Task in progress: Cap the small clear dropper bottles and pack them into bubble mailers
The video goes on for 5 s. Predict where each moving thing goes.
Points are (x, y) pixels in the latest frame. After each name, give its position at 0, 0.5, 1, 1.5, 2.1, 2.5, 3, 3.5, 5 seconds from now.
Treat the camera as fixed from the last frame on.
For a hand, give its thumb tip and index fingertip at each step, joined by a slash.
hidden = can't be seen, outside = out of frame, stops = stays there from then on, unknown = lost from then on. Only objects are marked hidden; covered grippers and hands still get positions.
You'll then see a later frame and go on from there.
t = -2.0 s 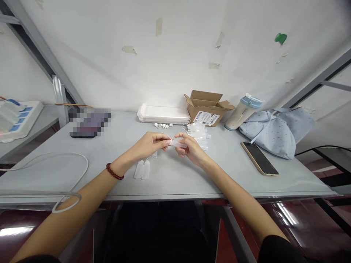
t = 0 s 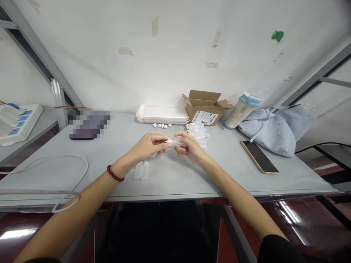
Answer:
small clear dropper bottle: (177, 143) (177, 143) (175, 137) (177, 138) (176, 138) (176, 141) (177, 141) (178, 139) (193, 126)
left hand: (173, 145)/(172, 146) (173, 144)/(172, 146) (171, 138)/(168, 145) (171, 141)/(170, 144) (173, 139)/(169, 151) (172, 145)/(168, 150) (174, 140)/(168, 154) (174, 144)/(169, 154) (150, 132)/(158, 128)
right hand: (178, 139)/(176, 136) (178, 139)/(176, 136) (174, 138)/(175, 135) (176, 136)/(177, 139) (176, 137)/(177, 139) (176, 136)/(180, 143) (178, 135)/(181, 141) (178, 136)/(182, 141) (196, 125)/(193, 124)

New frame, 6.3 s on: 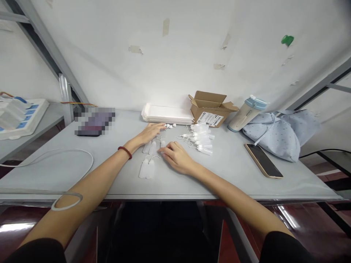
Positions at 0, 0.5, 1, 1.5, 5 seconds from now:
small clear dropper bottle: (163, 146) (169, 145) (172, 141) stops
small white bottle cap: hidden (159, 129) (153, 129) (173, 134) (168, 131)
left hand: (159, 130)/(167, 129) (156, 128)/(162, 131) (155, 130)/(157, 129) (173, 134)/(173, 130) (172, 134)/(171, 132)
right hand: (163, 155)/(158, 152) (167, 152)/(164, 152) (170, 149)/(167, 148) (172, 151)/(168, 152) unknown

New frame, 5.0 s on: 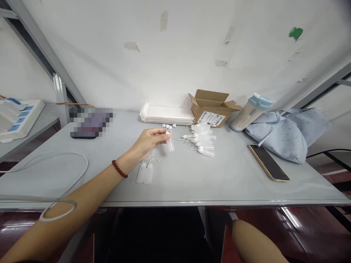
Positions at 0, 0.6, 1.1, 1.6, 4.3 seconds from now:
left hand: (172, 136)/(171, 134) (173, 137)/(171, 134) (169, 131)/(167, 130) (174, 137)/(170, 137) (172, 137)/(166, 142)

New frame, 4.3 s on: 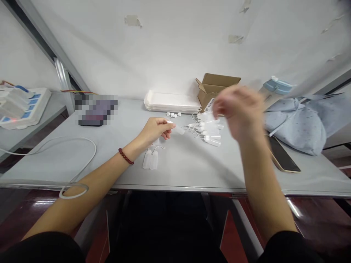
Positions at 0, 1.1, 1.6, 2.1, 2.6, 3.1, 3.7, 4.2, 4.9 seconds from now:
left hand: (177, 125)/(171, 130) (178, 130)/(171, 138) (180, 131)/(167, 138) (179, 132)/(177, 132) (180, 126)/(171, 136) (179, 126)/(172, 135) (178, 125)/(172, 133) (179, 125)/(171, 135) (180, 124)/(174, 135)
right hand: (211, 103)/(207, 105) (179, 137)/(176, 132) (180, 135)/(175, 131) (179, 135)/(177, 131) (179, 134)/(177, 131) (180, 133)/(178, 130) (180, 132)/(177, 131) (182, 131)/(178, 128) (184, 129)/(179, 127)

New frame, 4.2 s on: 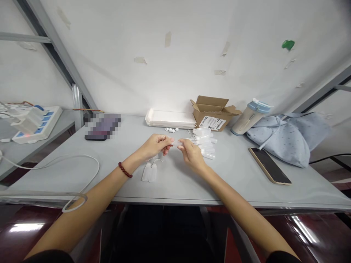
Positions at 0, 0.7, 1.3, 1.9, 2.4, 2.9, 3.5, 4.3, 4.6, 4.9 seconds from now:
small clear dropper bottle: (177, 143) (179, 142) (179, 144) (192, 130) (205, 132) (209, 133) hidden hidden hidden hidden
small clear dropper bottle: (153, 173) (153, 173) (153, 173) (153, 173) (153, 173) (153, 173) (153, 173) (154, 175) (158, 175) (166, 155)
small white bottle cap: (172, 142) (174, 141) (175, 144) (195, 134) hidden hidden hidden hidden hidden hidden
small white bottle cap: hidden hidden hidden hidden (171, 130) (151, 133) (154, 131) (160, 133) stops
left hand: (176, 139)/(169, 149) (177, 139)/(172, 149) (179, 143)/(170, 152) (161, 132)/(164, 134) (167, 132)/(171, 132) (151, 135)/(153, 132) (155, 134)/(156, 131) (162, 136)/(160, 133) (164, 136)/(161, 132) (165, 134)/(162, 131)
right hand: (179, 145)/(176, 142) (180, 143)/(177, 141) (180, 139)/(186, 150) (193, 130)/(191, 133) (204, 132)/(200, 127) (207, 133)/(203, 129) (191, 138)/(188, 135) (156, 184)/(151, 176) (156, 181)/(154, 173) (164, 166)/(164, 161)

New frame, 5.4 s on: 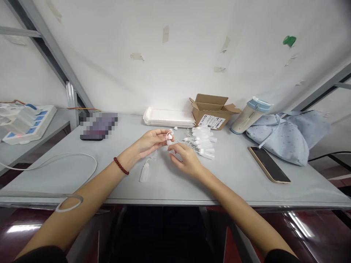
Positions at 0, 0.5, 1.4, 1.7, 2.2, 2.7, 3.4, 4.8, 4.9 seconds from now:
small clear dropper bottle: (171, 145) (172, 145) (174, 149) (175, 149) (175, 145) (175, 144) (178, 145) stops
small white bottle cap: (170, 137) (170, 138) (171, 140) (171, 141) (171, 139) (171, 138) (172, 144) stops
left hand: (171, 137)/(172, 134) (171, 139)/(173, 136) (173, 141)/(173, 139) (173, 141)/(174, 135) (174, 139)/(170, 134) (172, 140)/(170, 131) (177, 143)/(172, 152) (175, 138)/(171, 149) (176, 139)/(172, 149)
right hand: (172, 154)/(168, 153) (173, 150)/(174, 150) (173, 150)/(179, 146) (175, 145)/(179, 146) (172, 147)/(178, 144) (173, 146)/(174, 146) (181, 140)/(179, 143) stops

